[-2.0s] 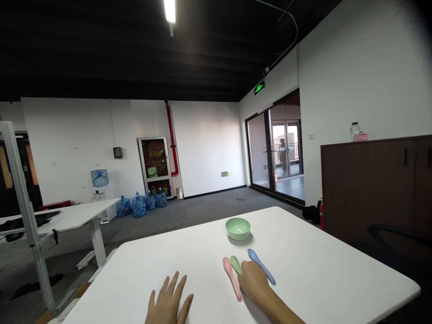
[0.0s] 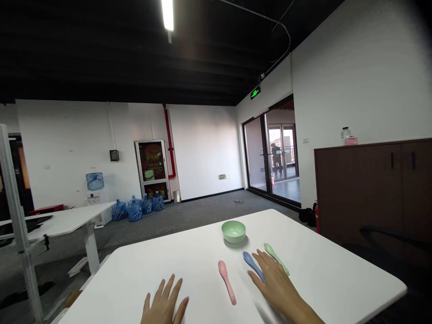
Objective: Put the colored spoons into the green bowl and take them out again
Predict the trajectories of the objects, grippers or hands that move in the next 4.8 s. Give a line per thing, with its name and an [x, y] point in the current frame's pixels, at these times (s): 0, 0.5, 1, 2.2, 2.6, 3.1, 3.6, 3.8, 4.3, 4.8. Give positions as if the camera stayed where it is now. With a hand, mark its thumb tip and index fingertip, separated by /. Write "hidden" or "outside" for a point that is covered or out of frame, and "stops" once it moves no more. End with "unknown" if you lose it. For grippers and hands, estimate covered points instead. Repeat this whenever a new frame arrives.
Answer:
pink spoon: [227, 282] [227, 282] [227, 282] [226, 278] [225, 265] [236, 231] [235, 232] [235, 233] [238, 236] [238, 236]
right hand: [251, 271]/[251, 256] [249, 276]/[250, 259] [249, 276]/[249, 259] [227, 284]/[229, 286] [231, 265]/[232, 274] [235, 226]/[239, 231] unknown

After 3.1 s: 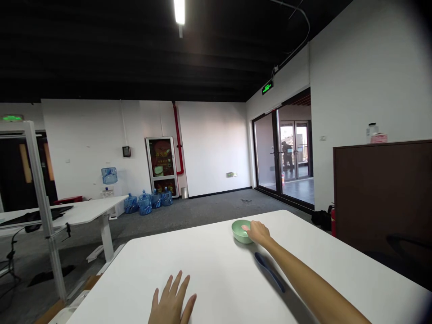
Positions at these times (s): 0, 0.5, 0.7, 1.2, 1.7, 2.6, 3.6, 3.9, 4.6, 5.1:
pink spoon: [248, 230] [247, 232] [247, 233] [251, 236] [251, 236] [251, 236] [245, 230] [257, 235] [275, 264] [274, 263]

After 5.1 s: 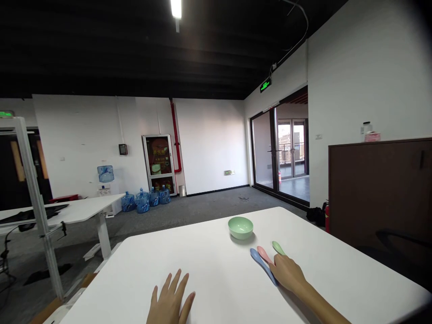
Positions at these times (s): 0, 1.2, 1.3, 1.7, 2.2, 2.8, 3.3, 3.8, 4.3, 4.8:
blue spoon: [263, 265] [239, 264] [238, 264] [238, 265] [242, 271] stops
right hand: [265, 254]/[274, 273] [246, 267]/[245, 272] [246, 269]/[245, 272] [243, 271]/[244, 274] [245, 255]/[247, 257] [250, 266]/[252, 248] [249, 269]/[250, 251] [247, 269]/[249, 252] [262, 246]/[263, 246] [280, 265]/[276, 271]

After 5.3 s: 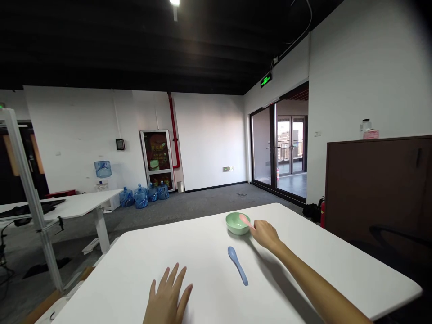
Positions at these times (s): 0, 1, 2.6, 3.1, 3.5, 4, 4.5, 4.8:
pink spoon: [249, 224] [240, 224] [239, 220] [238, 220] [237, 219] [271, 229] [286, 246] [284, 245]
right hand: [254, 228]/[256, 233] [240, 222]/[244, 224] [240, 221]/[243, 222] [238, 228]/[241, 222] [237, 220]/[243, 220] [276, 231]/[279, 239] [291, 245]/[296, 259] [288, 243]/[293, 258]

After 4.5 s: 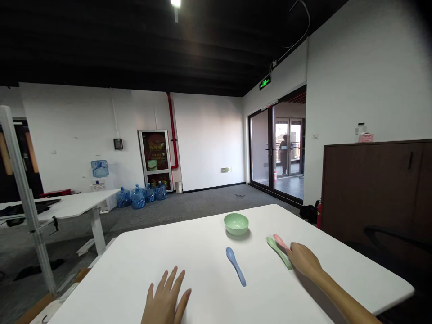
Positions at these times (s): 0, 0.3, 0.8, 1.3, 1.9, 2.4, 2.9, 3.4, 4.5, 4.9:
pink spoon: [284, 246] [282, 245] [282, 247] [287, 249] [293, 252] stops
green spoon: [279, 252] [279, 252] [279, 252] [279, 252] [273, 248] [258, 253] [258, 253] [264, 255] stops

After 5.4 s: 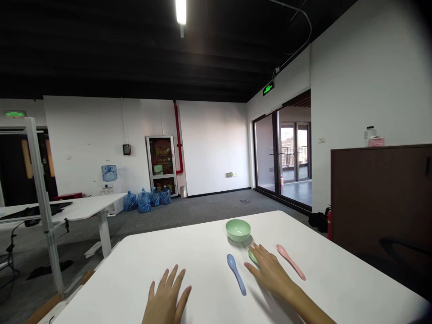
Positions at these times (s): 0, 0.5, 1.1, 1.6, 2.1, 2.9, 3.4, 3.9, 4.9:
pink spoon: [291, 261] [291, 261] [291, 261] [288, 259] [276, 251] [252, 260] [238, 266] stops
blue spoon: [236, 274] [236, 274] [236, 274] [236, 274] [236, 274] [236, 274] [236, 274] [233, 267] [274, 255]
right hand: [247, 263]/[249, 248] [247, 263]/[249, 249] [258, 251]/[258, 246] [284, 248]/[296, 267] [279, 252]/[283, 261] unknown

